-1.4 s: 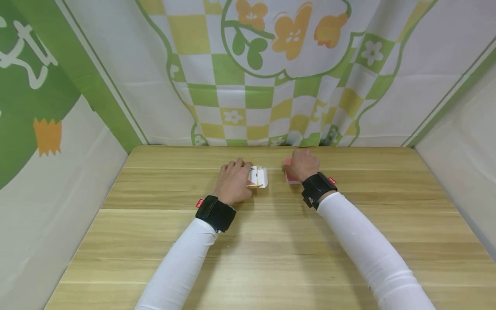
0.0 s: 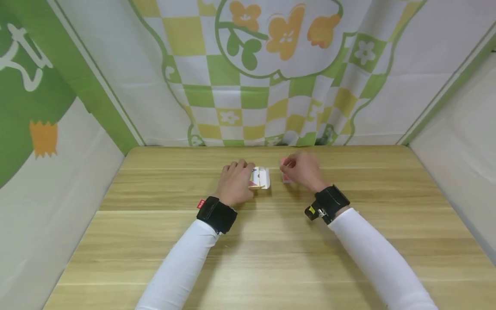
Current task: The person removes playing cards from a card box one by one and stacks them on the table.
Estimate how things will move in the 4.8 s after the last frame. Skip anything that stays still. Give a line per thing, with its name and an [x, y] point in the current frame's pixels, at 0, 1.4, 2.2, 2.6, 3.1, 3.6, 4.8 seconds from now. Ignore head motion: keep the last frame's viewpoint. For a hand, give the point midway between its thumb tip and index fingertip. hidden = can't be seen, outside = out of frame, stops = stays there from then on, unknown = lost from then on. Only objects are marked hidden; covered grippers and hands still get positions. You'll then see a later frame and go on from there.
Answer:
red-backed playing card: hidden [269, 181] [272, 182] [271, 181] [286, 166] stops
right hand: [275, 166] [266, 187] [264, 184] [265, 186] [279, 170] [279, 163] [280, 168]

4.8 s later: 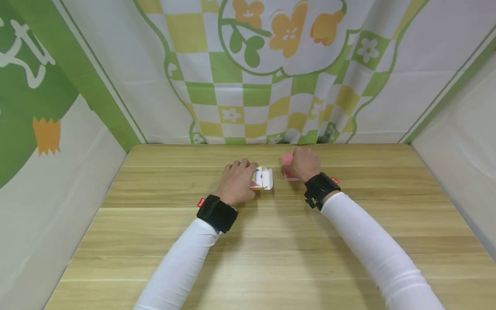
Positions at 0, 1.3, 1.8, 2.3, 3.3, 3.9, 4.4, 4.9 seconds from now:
right hand: [282, 166] [282, 168] [281, 168] [281, 166] [261, 179] [269, 181] [264, 181] [264, 182]

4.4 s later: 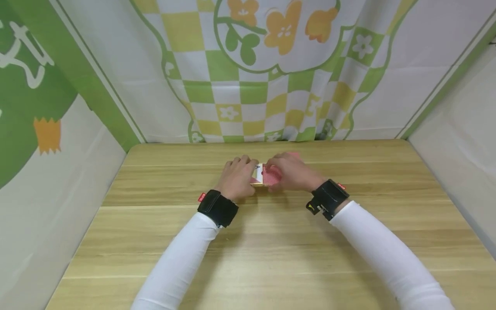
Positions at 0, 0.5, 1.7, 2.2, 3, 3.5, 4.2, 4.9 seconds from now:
red-backed playing card: [270, 176] [271, 176] [289, 159] stops
right hand: [262, 178] [262, 179] [281, 161] stops

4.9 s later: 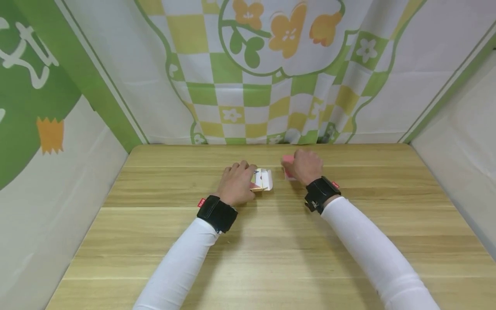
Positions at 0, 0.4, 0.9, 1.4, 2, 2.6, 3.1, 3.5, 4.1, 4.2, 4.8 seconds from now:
red-backed playing card: hidden hidden hidden [273, 177] [277, 178] [277, 180] [280, 179] [288, 168] [294, 159] [294, 159] [290, 160]
right hand: [282, 164] [266, 169] [265, 179] [266, 182] [273, 175] [266, 181] [274, 181] [281, 174] [286, 164] stops

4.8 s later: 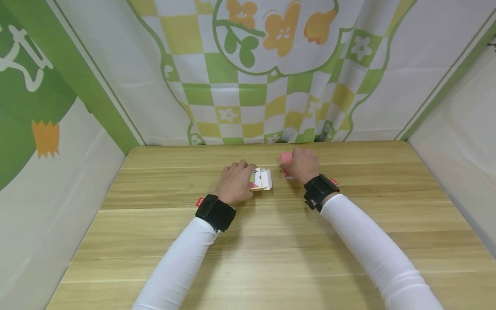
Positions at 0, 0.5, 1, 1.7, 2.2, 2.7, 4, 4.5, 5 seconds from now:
right hand: [281, 165] [280, 166] [280, 167] [280, 168] [279, 167] [260, 176] [268, 183] [261, 185] [266, 187]

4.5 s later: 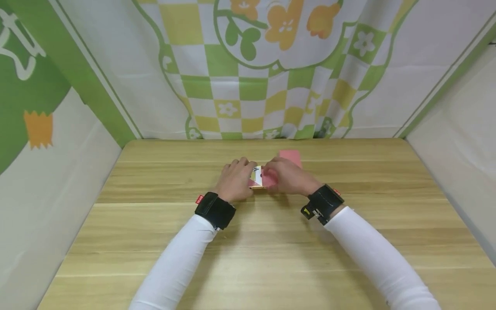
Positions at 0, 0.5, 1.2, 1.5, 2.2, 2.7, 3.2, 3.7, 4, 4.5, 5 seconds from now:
red-backed playing card: [270, 177] [272, 178] [285, 161] [289, 153] [285, 156] stops
right hand: [260, 181] [265, 183] [280, 168] [281, 159] [280, 162] [280, 163] [280, 164] [279, 164] [279, 164] [279, 162] [263, 178]

